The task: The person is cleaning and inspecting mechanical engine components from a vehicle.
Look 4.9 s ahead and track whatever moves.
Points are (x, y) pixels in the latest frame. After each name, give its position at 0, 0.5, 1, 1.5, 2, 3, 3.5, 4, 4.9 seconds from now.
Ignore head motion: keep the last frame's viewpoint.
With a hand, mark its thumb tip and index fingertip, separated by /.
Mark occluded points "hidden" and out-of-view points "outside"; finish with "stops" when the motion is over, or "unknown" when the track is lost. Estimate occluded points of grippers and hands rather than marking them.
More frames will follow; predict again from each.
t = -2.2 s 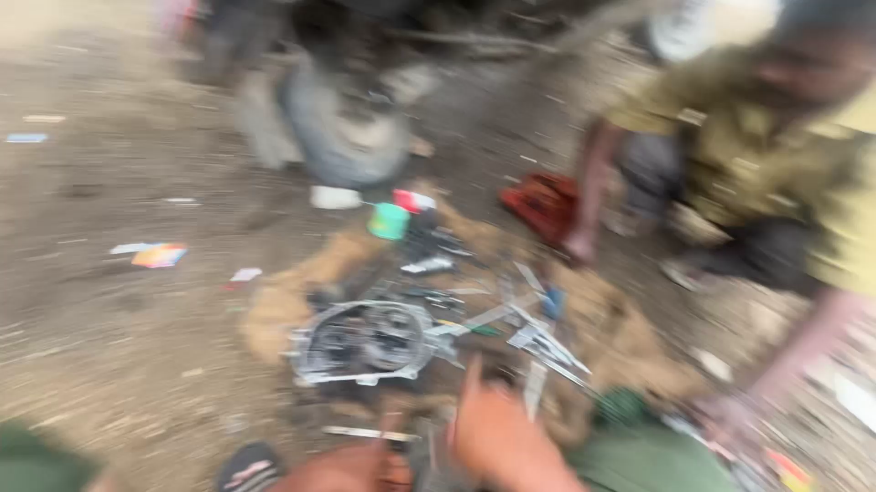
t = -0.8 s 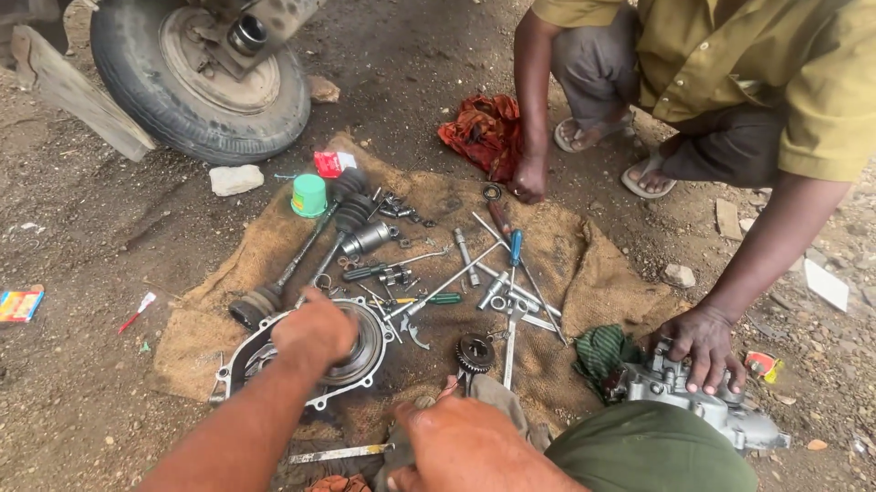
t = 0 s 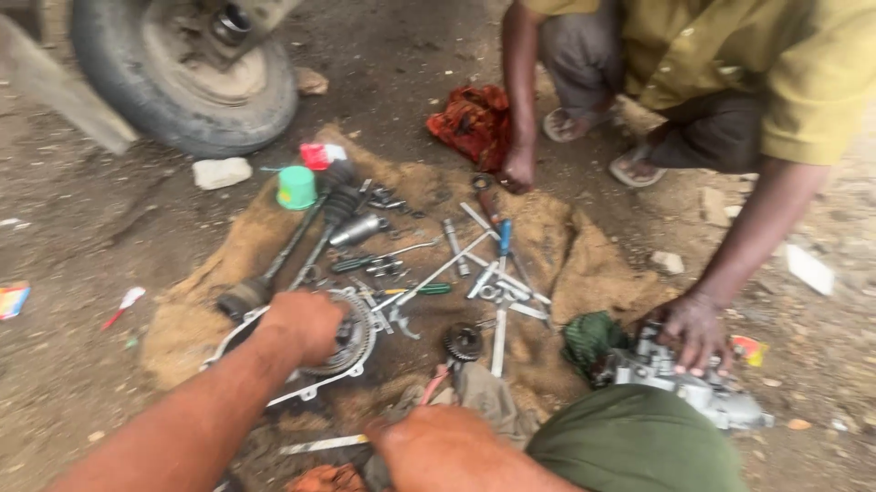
left hand: (327, 343)/(341, 316) (352, 305)/(305, 283) (317, 334)/(345, 309) (334, 352)/(346, 296) (333, 333)/(344, 327) (324, 298)/(298, 285) (212, 334)/(204, 334) (220, 363)/(228, 381) (209, 373)/(209, 400)
right hand: (399, 486)/(382, 431) (407, 470)/(387, 429) (411, 468)/(381, 423) (416, 467)/(385, 420) (412, 479)/(378, 426) (401, 482)/(391, 409) (399, 468)/(396, 393) (400, 456)/(401, 390) (409, 438)/(411, 375)

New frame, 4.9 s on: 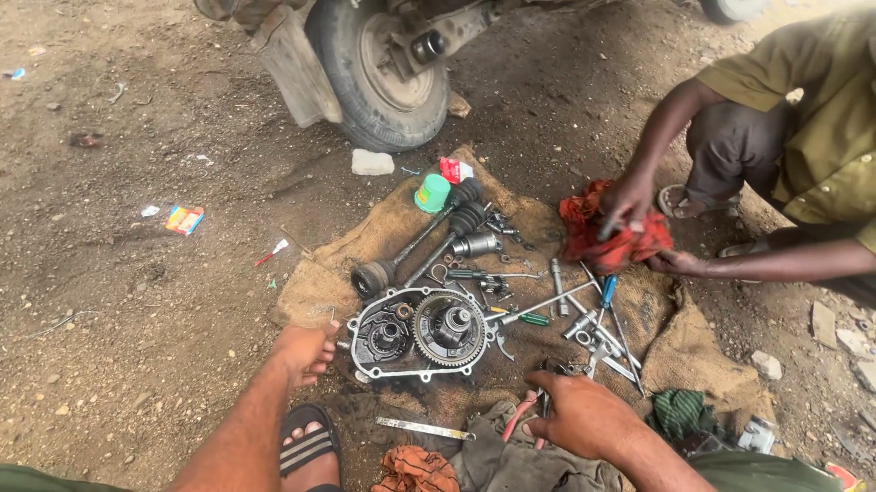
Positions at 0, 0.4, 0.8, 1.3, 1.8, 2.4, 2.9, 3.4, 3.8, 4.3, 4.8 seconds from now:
orange rag with black stripes: (416, 471) (416, 471) (420, 491) (566, 412) (440, 442) (328, 360) (293, 316) (311, 364) (281, 333) (318, 364) (312, 314)
left hand: (335, 327)/(330, 349) (379, 305)/(357, 313) (416, 474)/(415, 453) (582, 471)/(552, 450) (490, 355)/(488, 364) (355, 309)/(346, 307) (345, 331)/(356, 317) (347, 300)/(337, 299) (345, 312)/(356, 303) (336, 314)/(343, 309) (344, 307)/(356, 306)
right hand: (533, 430)/(533, 377) (550, 402)/(563, 399) (553, 400)/(572, 402) (552, 422)/(552, 437) (530, 421)/(531, 433) (535, 420)/(529, 401) (536, 420)/(529, 404) (536, 421)/(534, 399) (537, 423)/(533, 395) (542, 427)/(531, 392) (534, 423)/(528, 394)

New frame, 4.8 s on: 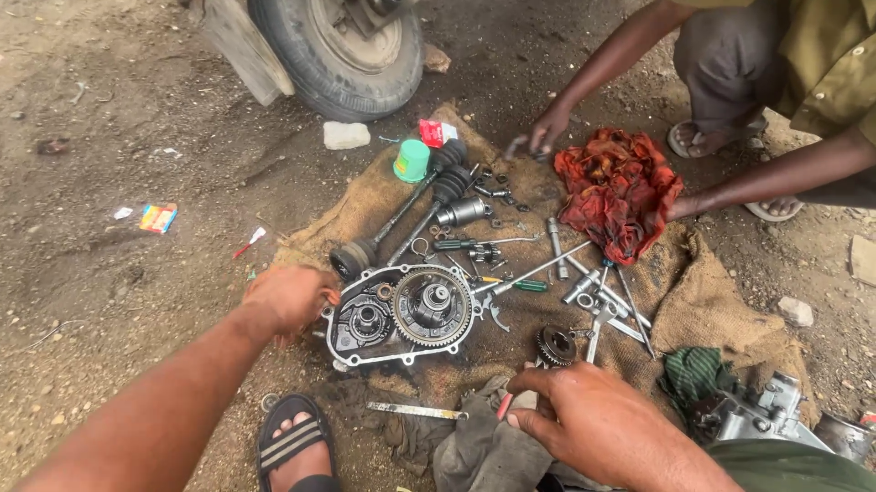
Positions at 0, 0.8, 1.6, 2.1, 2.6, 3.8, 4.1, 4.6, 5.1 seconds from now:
orange rag with black stripes: (290, 312) (316, 355) (316, 347) (298, 367) (306, 347) (525, 342) (608, 340) (524, 343) (518, 373)
left hand: (320, 302)/(335, 298) (323, 311)/(312, 300) (325, 317)/(330, 304) (342, 334)/(330, 316) (319, 291)/(325, 292) (558, 334)/(589, 319) (590, 386)/(600, 340) (501, 313)/(508, 305) (266, 323)/(283, 248)
right hand: (512, 420)/(509, 385) (510, 418)/(514, 384) (518, 418)/(519, 381) (522, 416)/(519, 377) (528, 406)/(521, 376) (563, 307)/(555, 289) (624, 278)/(579, 307) (506, 354)/(512, 282) (504, 379)/(522, 322)

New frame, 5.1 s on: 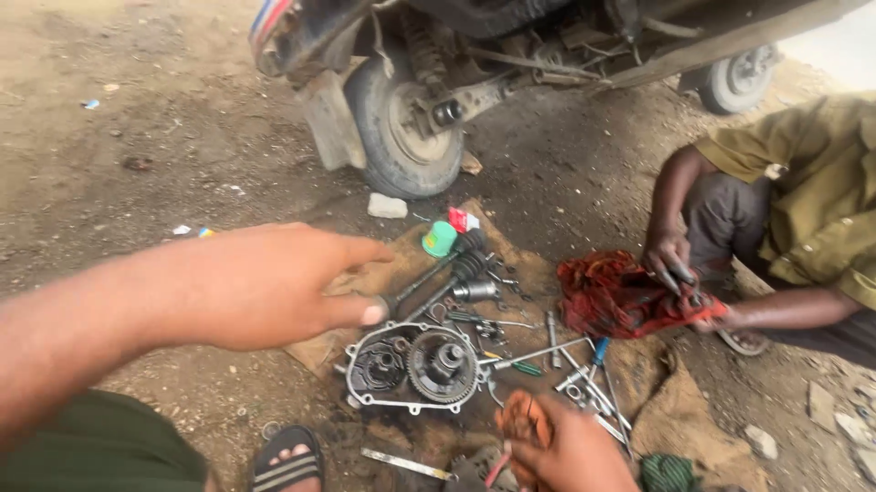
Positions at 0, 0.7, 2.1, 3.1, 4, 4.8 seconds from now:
large toothed differential gear: (442, 366) (442, 366) (421, 362) (403, 355) (393, 372) (393, 372)
orange rag with black stripes: (524, 426) (416, 471) (416, 471) (416, 471) (416, 471) (373, 174)
left hand: (365, 329)/(374, 276) (336, 273)/(342, 231) (346, 258)/(357, 217) (350, 268)/(361, 232) (364, 275)/(370, 236) (408, 217)/(473, 237)
right hand: (509, 431)/(528, 384) (459, 402)/(479, 401) (445, 359)/(462, 357) (472, 357)/(419, 365) (526, 439)/(543, 459) (425, 257)/(449, 187)

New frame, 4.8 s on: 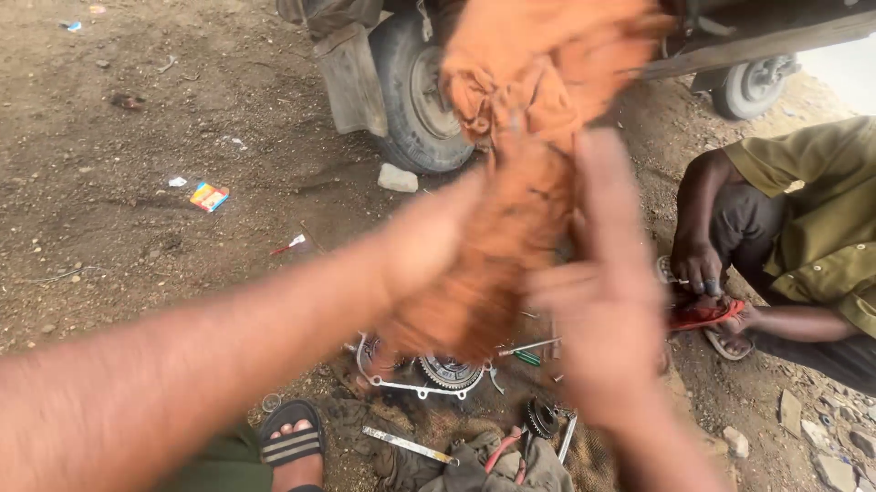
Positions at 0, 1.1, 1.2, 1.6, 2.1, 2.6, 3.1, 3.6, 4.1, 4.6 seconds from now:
large toothed differential gear: (452, 366) (452, 366) (452, 366) (452, 345) (456, 326) (437, 369) (437, 369) (437, 369) (437, 369) (443, 333)
orange rag with black stripes: (520, 150) (412, 171) (353, 138) (387, 197) (389, 203) (477, 217) (581, 297) (587, 250) (502, 193) (465, 145)
left hand: (517, 194)/(562, 219) (416, 122)/(419, 116) (361, 81)/(376, 80) (404, 127)/(379, 122) (427, 147)/(409, 130) (488, 199)/(470, 179) (590, 324)/(559, 266) (560, 187)/(536, 228) (483, 104)/(471, 159) (481, 83)/(445, 133)
right hand: (560, 237)/(570, 170) (455, 257)/(431, 253) (434, 321)/(446, 267) (462, 369)/(463, 297) (498, 280)/(546, 285) (531, 283)/(543, 286) (401, 350)/(408, 285) (490, 256)/(409, 255) (465, 424)/(476, 426) (483, 374)/(478, 345)

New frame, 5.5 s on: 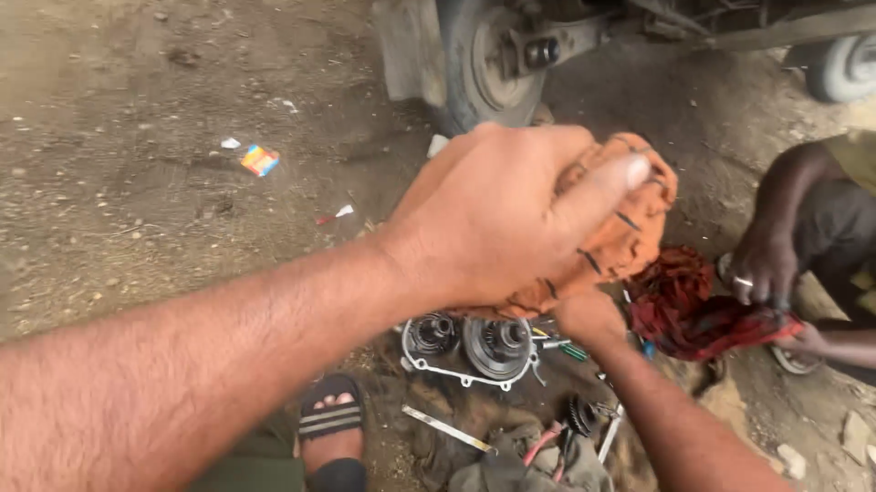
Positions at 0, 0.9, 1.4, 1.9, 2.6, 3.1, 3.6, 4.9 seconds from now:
large toothed differential gear: (498, 343) (513, 346) (525, 348) (516, 333) (511, 330) (513, 333) (505, 339) (493, 362)
orange rag with black stripes: (602, 232) (612, 328) (424, 244) (468, 254) (472, 277) (481, 281) (472, 293) (485, 310)
left hand: (632, 176)/(568, 219) (655, 390)/(640, 369) (487, 202)/(462, 238) (506, 218)/(464, 230) (515, 245)/(474, 250) (518, 256)/(465, 257) (524, 254)/(472, 264) (524, 278)/(484, 271)
right hand: (548, 315)/(556, 290) (536, 317)/(496, 317) (492, 354)/(519, 305) (487, 357)/(523, 340) (481, 338)/(528, 335) (524, 363)/(497, 305) (480, 350)/(521, 304) (494, 362)/(525, 340)

